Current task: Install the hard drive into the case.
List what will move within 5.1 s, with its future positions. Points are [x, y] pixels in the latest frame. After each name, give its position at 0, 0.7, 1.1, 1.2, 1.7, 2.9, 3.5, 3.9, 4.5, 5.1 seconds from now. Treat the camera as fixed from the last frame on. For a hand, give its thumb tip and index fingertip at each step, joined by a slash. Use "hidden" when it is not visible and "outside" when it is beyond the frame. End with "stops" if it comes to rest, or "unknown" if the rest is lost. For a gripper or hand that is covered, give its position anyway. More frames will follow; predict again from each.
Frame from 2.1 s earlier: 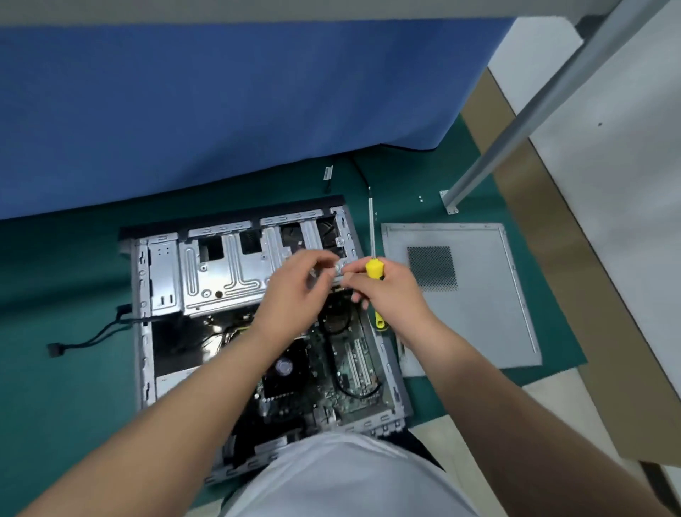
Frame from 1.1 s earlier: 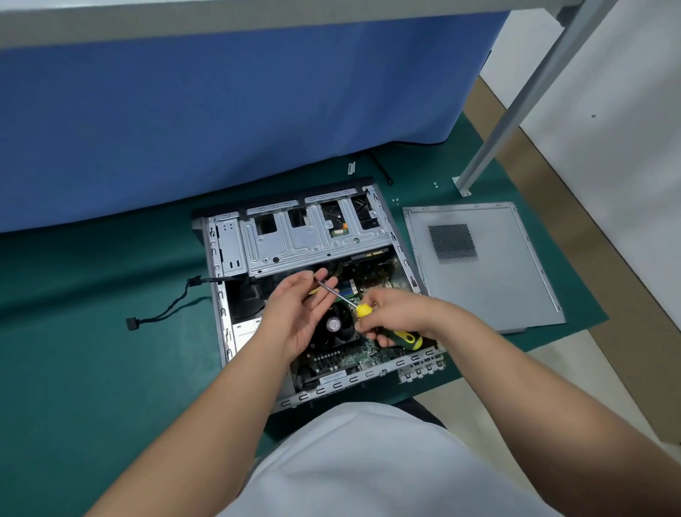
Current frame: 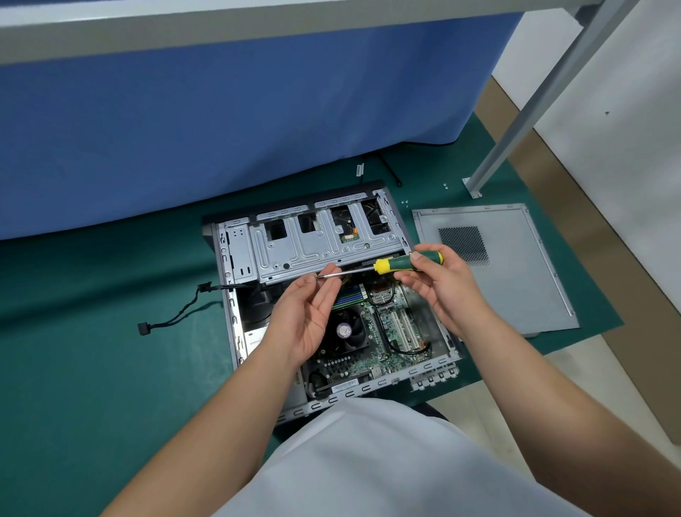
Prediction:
yellow and green screwdriver: [383, 265] [383, 269] [384, 270] [386, 269] [396, 268] [419, 342] [416, 346] [415, 354] stops
small silver screw: [319, 276] [322, 280] [323, 282] [325, 282] [336, 283] hidden hidden hidden hidden hidden
left hand: [318, 283]/[318, 274] [321, 288]/[324, 281] [323, 290]/[326, 283] [323, 291]/[325, 283] [322, 292]/[326, 279] [311, 304]/[303, 287] [307, 307]/[303, 290] [307, 307]/[304, 290] [306, 310]/[304, 292] [305, 311]/[304, 296]
right hand: [411, 258]/[412, 250] [413, 266]/[413, 252] [413, 265]/[414, 252] [414, 262]/[415, 252] [428, 251]/[430, 248] [422, 341]/[421, 320] [420, 348]/[420, 329] [419, 362]/[414, 341] [420, 358]/[407, 347] [400, 355]/[411, 340]

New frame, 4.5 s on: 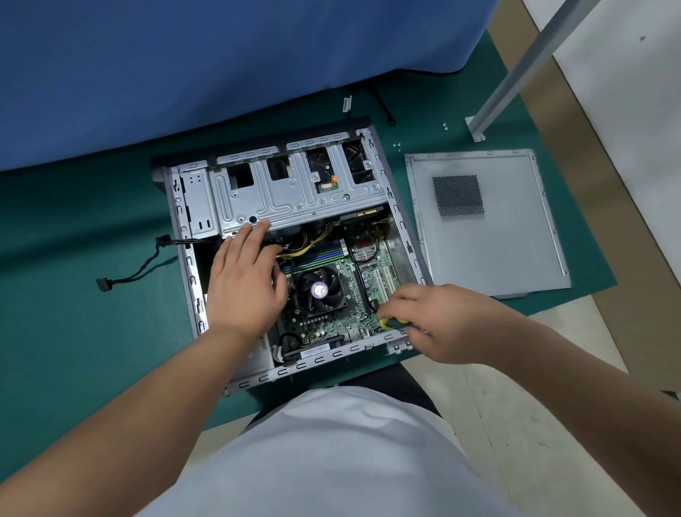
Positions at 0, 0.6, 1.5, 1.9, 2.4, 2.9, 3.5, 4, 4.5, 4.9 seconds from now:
yellow and green screwdriver: [387, 323] [392, 320] [384, 323] [392, 321] [392, 319] [393, 318] [391, 317] [387, 322] [398, 251] [394, 217]
left hand: [273, 269]/[272, 249] [273, 270]/[273, 253] [275, 270]/[273, 252] [274, 269]/[274, 254] [273, 268]/[274, 255] [272, 270]/[274, 258] [273, 269]/[275, 259] [274, 269]/[276, 260] [297, 270]/[300, 258] [387, 192]/[383, 216]
right hand: [394, 325]/[381, 312] [372, 321]/[387, 304] [374, 338]/[374, 311] [381, 329]/[379, 305] [393, 337]/[375, 324] [388, 320]/[398, 314] [373, 328]/[394, 305] [389, 321]/[379, 312] [422, 249]/[430, 238] [396, 239]/[405, 235]

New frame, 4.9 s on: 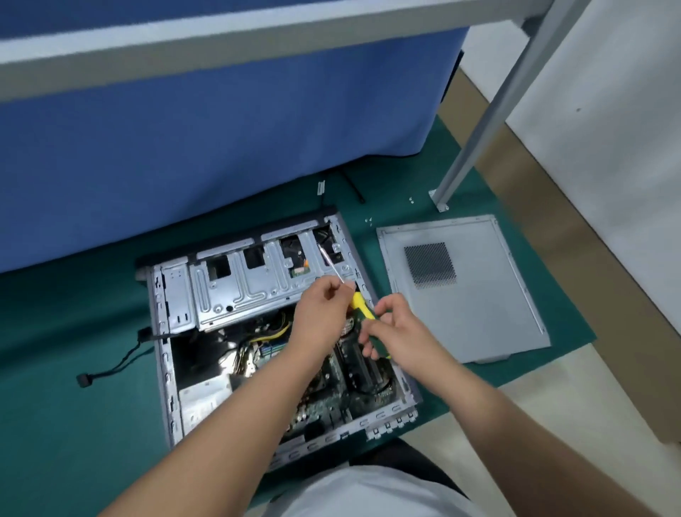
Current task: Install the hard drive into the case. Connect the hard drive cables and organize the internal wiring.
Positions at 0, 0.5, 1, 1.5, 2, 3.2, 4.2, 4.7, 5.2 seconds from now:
yellow and green screwdriver: [359, 301] [408, 222] [374, 207] [376, 204] [375, 229] [331, 342] [319, 326] [316, 332] [355, 311]
small silver screw: [371, 219] [371, 219] hidden hidden hidden [277, 323] [269, 314] [268, 315] [297, 307]
left hand: [350, 279]/[349, 300] [325, 225]/[317, 208] [309, 230]/[302, 208] [309, 229]/[301, 209] [329, 244]/[330, 233] [269, 332]/[272, 328] [258, 334]/[267, 324] [261, 332]/[275, 326] [260, 328]/[265, 321]
right hand: [362, 322]/[372, 316] [401, 234]/[406, 243] [372, 215]/[373, 220] [376, 212]/[381, 222] [358, 248]/[357, 248] [354, 353]/[349, 327] [352, 328]/[354, 307] [351, 336]/[352, 312] [392, 307]/[397, 292]

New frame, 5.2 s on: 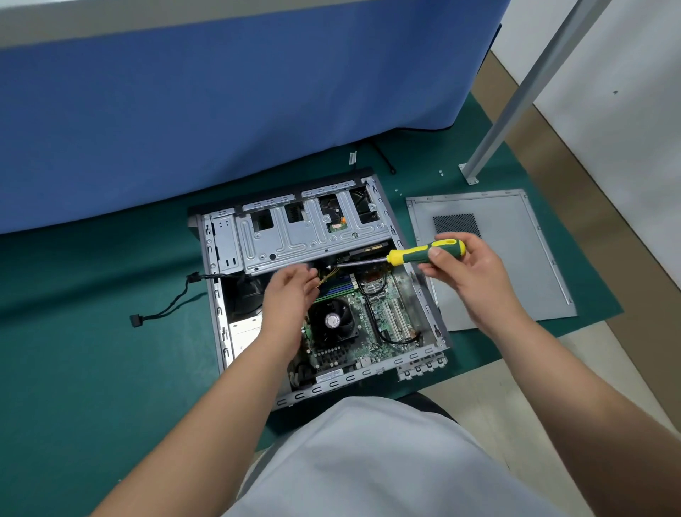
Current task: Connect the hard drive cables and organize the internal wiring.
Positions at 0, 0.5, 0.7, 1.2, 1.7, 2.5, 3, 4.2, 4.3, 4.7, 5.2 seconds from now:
yellow and green screwdriver: [396, 257] [423, 291] [427, 315] [421, 330] [419, 336] [423, 334] [426, 333] [422, 336] [422, 337] [424, 336] hidden
left hand: [303, 273]/[308, 267] [302, 289]/[294, 255] [303, 288]/[293, 255] [295, 290]/[293, 255] stops
right hand: [432, 253]/[436, 241] [444, 279]/[440, 257] [440, 306]/[429, 283] [430, 332]/[416, 316] [426, 345]/[414, 328] [416, 344]/[444, 331] [410, 341]/[427, 320] [411, 336]/[430, 314] [424, 343]/[423, 317] [434, 334]/[417, 311] [454, 329]/[425, 321]

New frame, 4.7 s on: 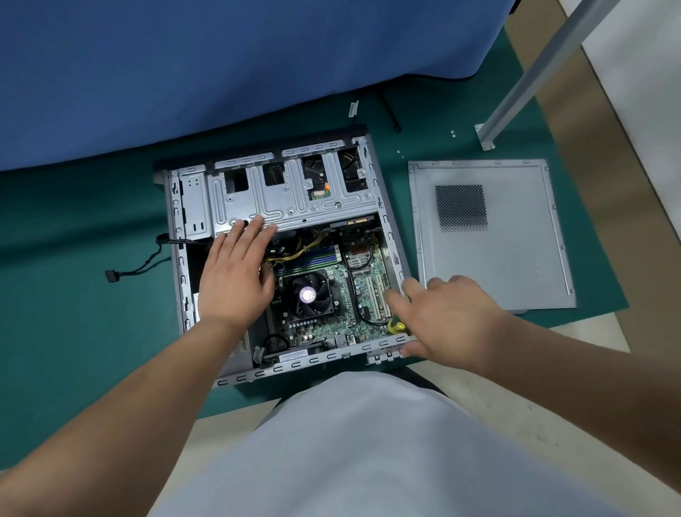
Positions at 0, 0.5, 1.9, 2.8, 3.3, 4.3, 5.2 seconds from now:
yellow and green screwdriver: [395, 325] hidden [391, 225] [415, 149] [418, 148] [345, 252] [327, 268]
small silver screw: [403, 156] [403, 156] [403, 156] hidden hidden [323, 270] hidden
left hand: [263, 263]/[267, 224] [262, 264]/[267, 225] [348, 173]/[358, 167] [312, 159]/[312, 128] [316, 159]/[314, 130] [315, 272]/[322, 263] [302, 260]/[310, 259]
right hand: [407, 324]/[392, 298] [429, 321]/[398, 310] [400, 252]/[399, 238] [405, 157]/[409, 159] [405, 159]/[402, 158] [320, 267]/[323, 270] [304, 290]/[310, 292]

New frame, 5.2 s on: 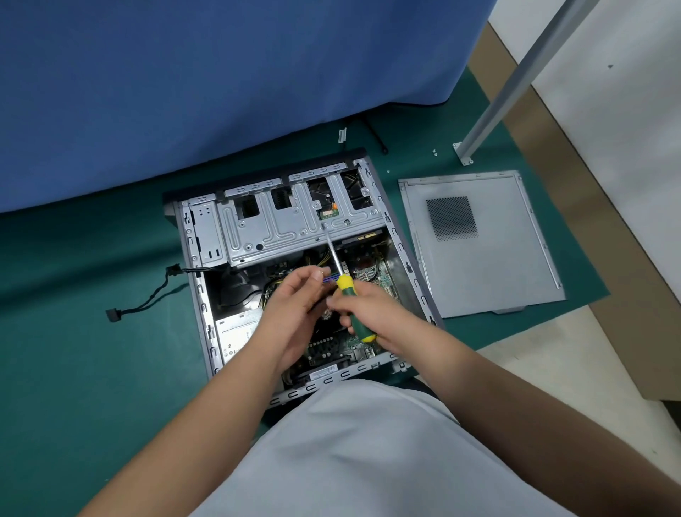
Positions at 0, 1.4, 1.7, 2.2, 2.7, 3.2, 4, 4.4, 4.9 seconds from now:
yellow and green screwdriver: [346, 282] [305, 309] [305, 309] [304, 309] [304, 310] [297, 289] [360, 240] [355, 249] [353, 252]
black internal cable: hidden [359, 291] [360, 285] [360, 278] [361, 282] [361, 290] [360, 311] stops
left hand: [324, 277]/[331, 276] [314, 284]/[317, 287] [314, 285]/[316, 287] [313, 286]/[317, 286] [313, 287]/[317, 288] [292, 266]/[297, 264] [277, 273]/[280, 267] [283, 274]/[285, 266] [282, 276]/[286, 270]
right hand: [326, 306]/[331, 308] [377, 303]/[368, 275] [369, 298]/[365, 275] [377, 288]/[370, 269] [379, 301]/[378, 277] [333, 322]/[311, 291] [401, 228]/[392, 232] [395, 230]/[385, 235] [394, 234]/[383, 237]

